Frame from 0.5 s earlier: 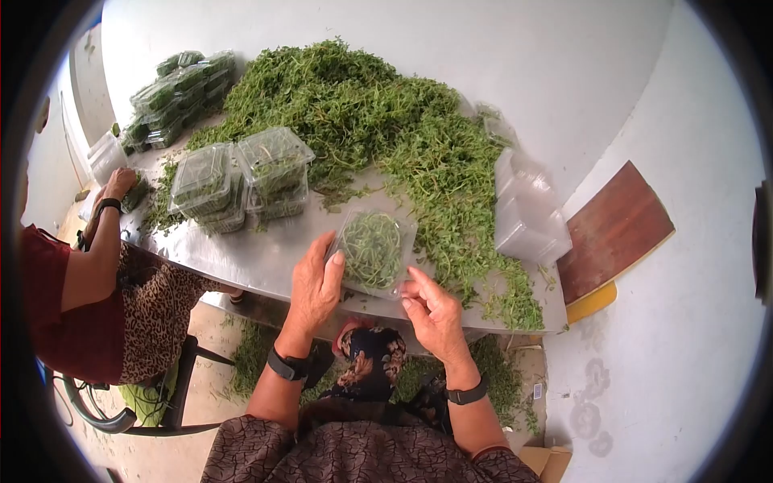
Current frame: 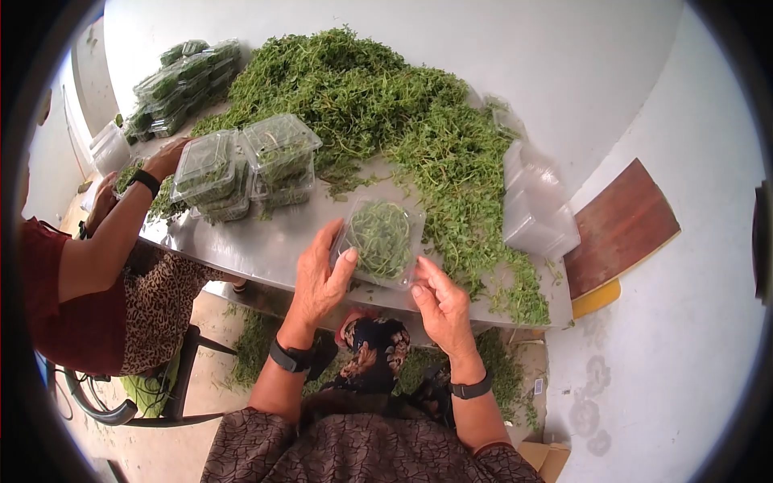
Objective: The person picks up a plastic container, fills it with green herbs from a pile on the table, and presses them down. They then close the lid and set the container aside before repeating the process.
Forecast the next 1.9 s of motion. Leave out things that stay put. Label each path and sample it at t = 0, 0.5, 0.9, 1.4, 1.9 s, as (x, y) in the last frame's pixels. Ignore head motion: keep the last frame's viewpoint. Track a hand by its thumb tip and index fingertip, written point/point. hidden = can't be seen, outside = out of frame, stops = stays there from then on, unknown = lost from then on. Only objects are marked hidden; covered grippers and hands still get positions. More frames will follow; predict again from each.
clear plastic clamshell container of herbs: (380, 243) (380, 242) (384, 241) (387, 236) (365, 220)
left hand: (354, 250)/(339, 223) (364, 266)/(343, 212) (366, 272)/(349, 216) (367, 276)/(351, 212) (326, 246)/(326, 206)
right hand: (415, 287)/(421, 257) (415, 288)/(420, 257) (414, 289)/(422, 254) (412, 293)/(424, 255) (384, 287)/(406, 234)

